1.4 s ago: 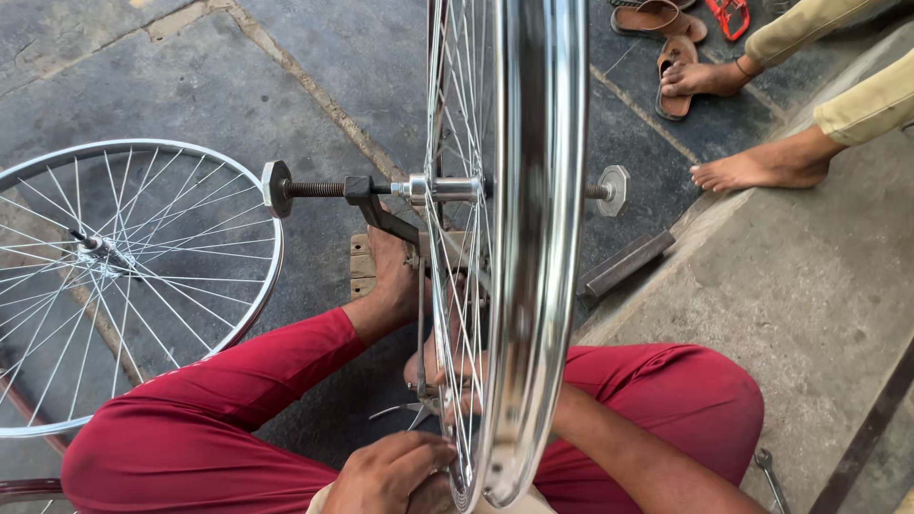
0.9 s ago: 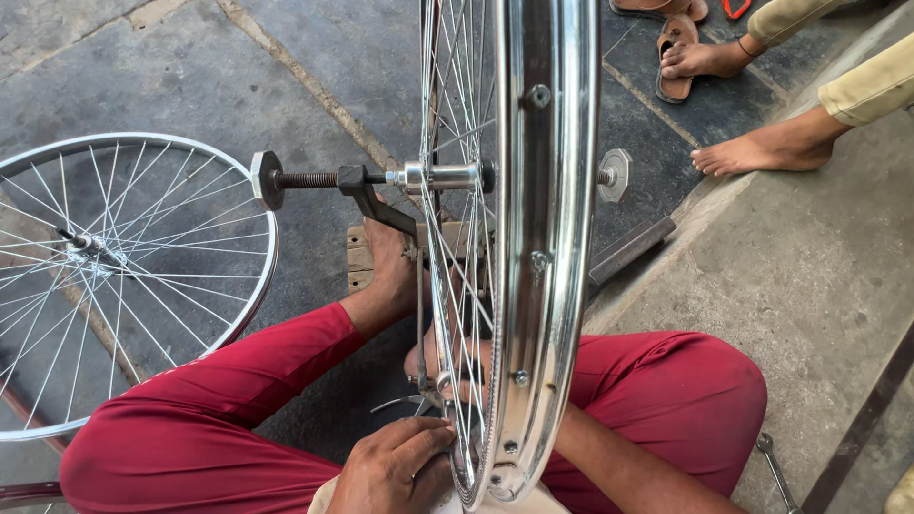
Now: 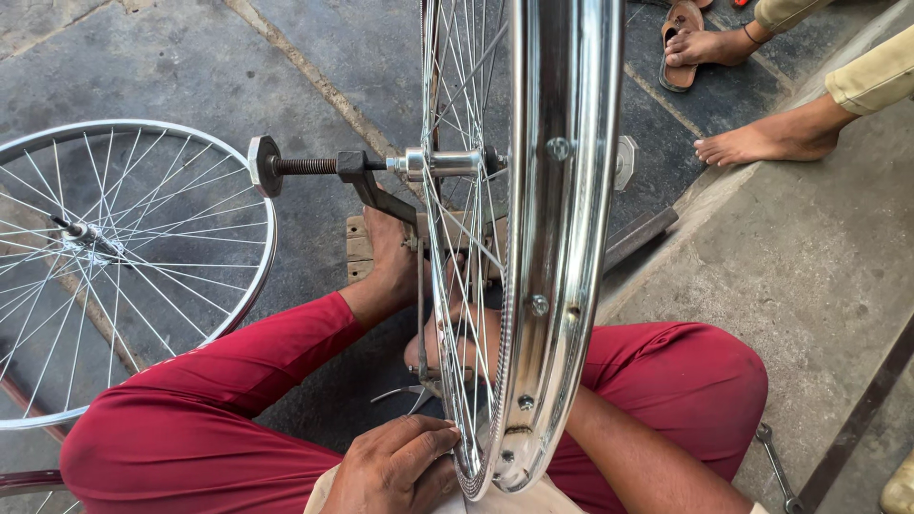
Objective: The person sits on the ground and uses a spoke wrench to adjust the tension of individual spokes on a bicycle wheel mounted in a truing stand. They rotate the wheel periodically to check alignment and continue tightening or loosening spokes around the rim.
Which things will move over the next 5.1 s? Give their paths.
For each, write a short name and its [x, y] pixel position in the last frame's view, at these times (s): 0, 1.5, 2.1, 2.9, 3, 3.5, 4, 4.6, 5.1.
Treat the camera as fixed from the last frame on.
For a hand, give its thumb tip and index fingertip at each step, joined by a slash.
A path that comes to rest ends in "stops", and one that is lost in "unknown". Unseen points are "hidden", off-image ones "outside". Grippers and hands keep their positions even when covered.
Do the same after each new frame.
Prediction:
chrome spoked bicycle wheel: [526, 207] [507, 204] [514, 204] [511, 206] [505, 205] [508, 206] [503, 205] [496, 205] [484, 205]
small metal spoke wrench: [447, 347] [459, 415] [449, 377] [445, 357] [443, 360] [449, 341] [450, 367] [451, 359] hidden
left hand: [458, 467]/[450, 439] [456, 472]/[448, 450] [449, 448]/[446, 421] [455, 468]/[444, 449] stops
right hand: [492, 340]/[462, 341] [487, 370]/[443, 390] [447, 387]/[437, 356] [442, 363]/[434, 357] [428, 362]/[424, 351] [419, 367]/[418, 352] [488, 334]/[451, 338] [420, 370]/[414, 348] [473, 325]/[455, 317]

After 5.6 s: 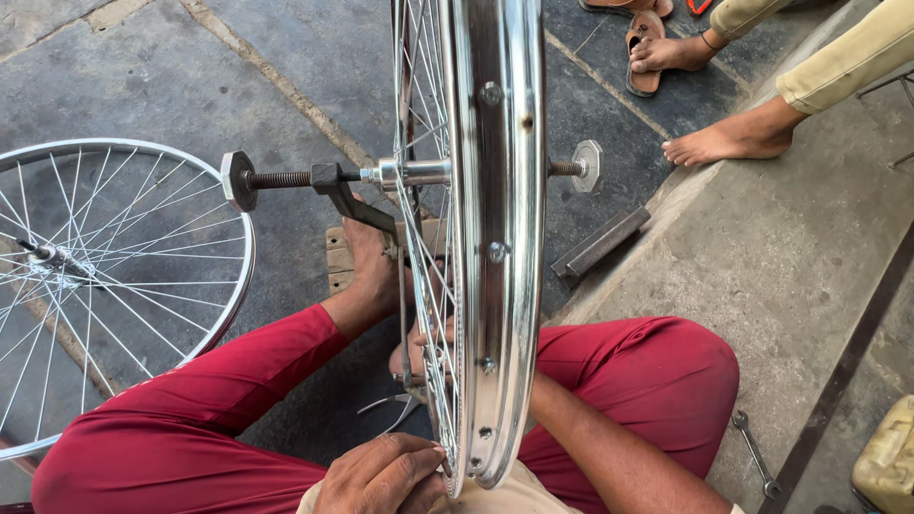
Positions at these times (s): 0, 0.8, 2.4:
left hand: [446, 479]/[434, 458] [425, 384]/[424, 361] [424, 363]/[425, 343]
right hand: [406, 358]/[397, 336] [443, 372]/[432, 357] [500, 366]/[498, 355]

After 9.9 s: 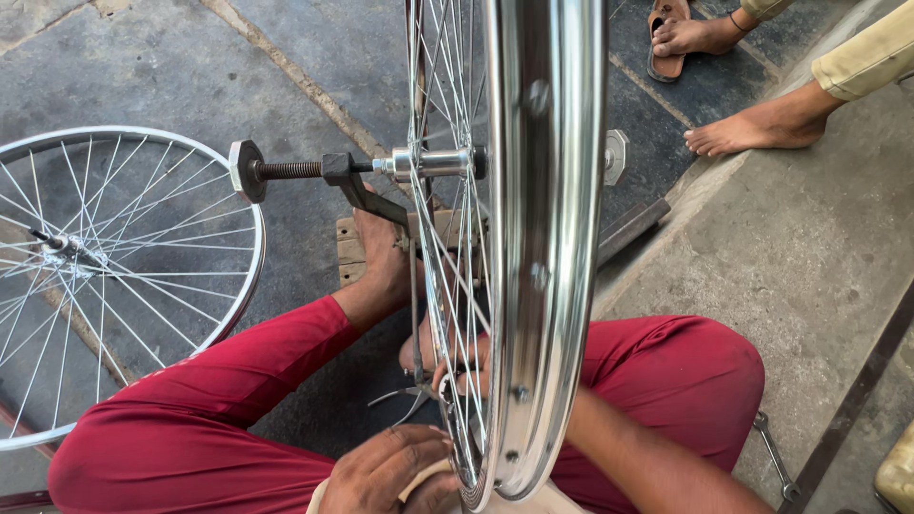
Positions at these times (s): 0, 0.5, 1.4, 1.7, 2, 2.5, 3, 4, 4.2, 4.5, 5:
chrome spoked bicycle wheel: [510, 203] [497, 205] [512, 204] [509, 206] [501, 202] [498, 203] [498, 206] [479, 206] [482, 207] [489, 209] [495, 203]
left hand: [457, 480]/[442, 451] [448, 393]/[452, 371] [467, 417]/[495, 392] [461, 411]/[455, 389] [444, 402]/[437, 377] [447, 455]/[451, 417] [444, 457]/[450, 420] [450, 467]/[446, 433] [453, 476]/[448, 434] [447, 468]/[449, 432] [453, 468]/[450, 436]

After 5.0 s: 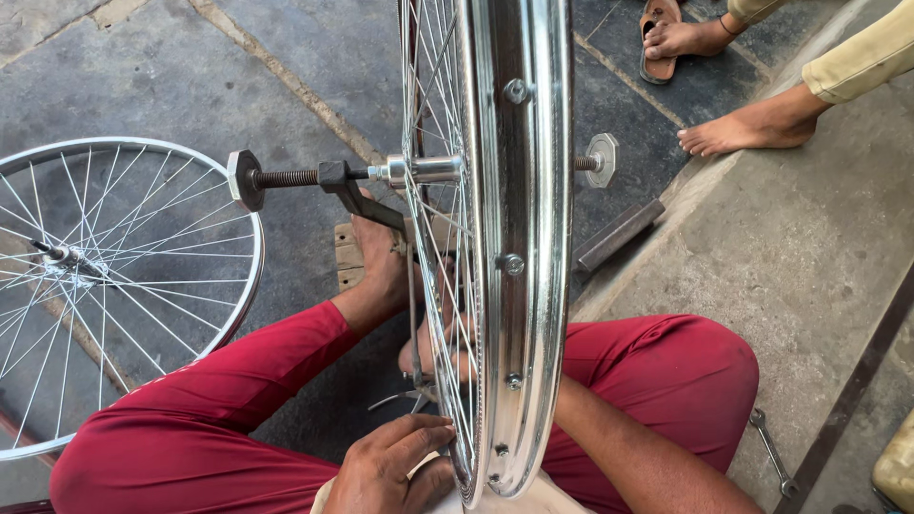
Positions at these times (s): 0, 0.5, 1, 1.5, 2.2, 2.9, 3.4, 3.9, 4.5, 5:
small metal spoke wrench: [446, 357] [439, 357] [443, 360] [441, 365] [442, 369] [442, 373] [448, 371] [438, 351] [440, 343] [442, 387]
left hand: [451, 470]/[448, 438] [453, 475]/[449, 444] [455, 477]/[449, 448] [457, 483]/[450, 453] [446, 452]/[443, 417] [446, 460]/[443, 428] [444, 453]/[439, 417] [447, 456]/[443, 425] [448, 457]/[444, 426] [456, 481]/[447, 450]
right hand: [468, 380]/[457, 364] [418, 379]/[405, 358] [472, 368]/[454, 355] [440, 378]/[424, 356] [481, 392]/[461, 381] [481, 376]/[456, 367] [491, 338]/[461, 330] [444, 376]/[420, 360] [482, 395]/[451, 387] [482, 343]/[448, 355]

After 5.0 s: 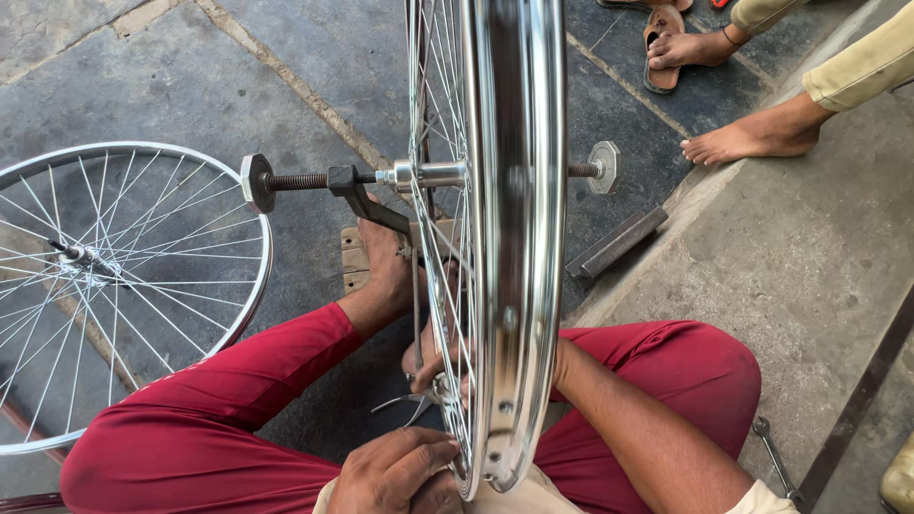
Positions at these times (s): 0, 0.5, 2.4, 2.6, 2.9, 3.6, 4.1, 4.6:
left hand: [456, 476]/[449, 446] [457, 480]/[452, 458] [418, 339]/[446, 344] [421, 338]/[445, 346] [418, 341]/[444, 351] [397, 350]/[430, 357] [409, 365]/[413, 387] [413, 371]/[415, 386]
right hand: [484, 342]/[451, 354] [459, 349]/[436, 358] unknown

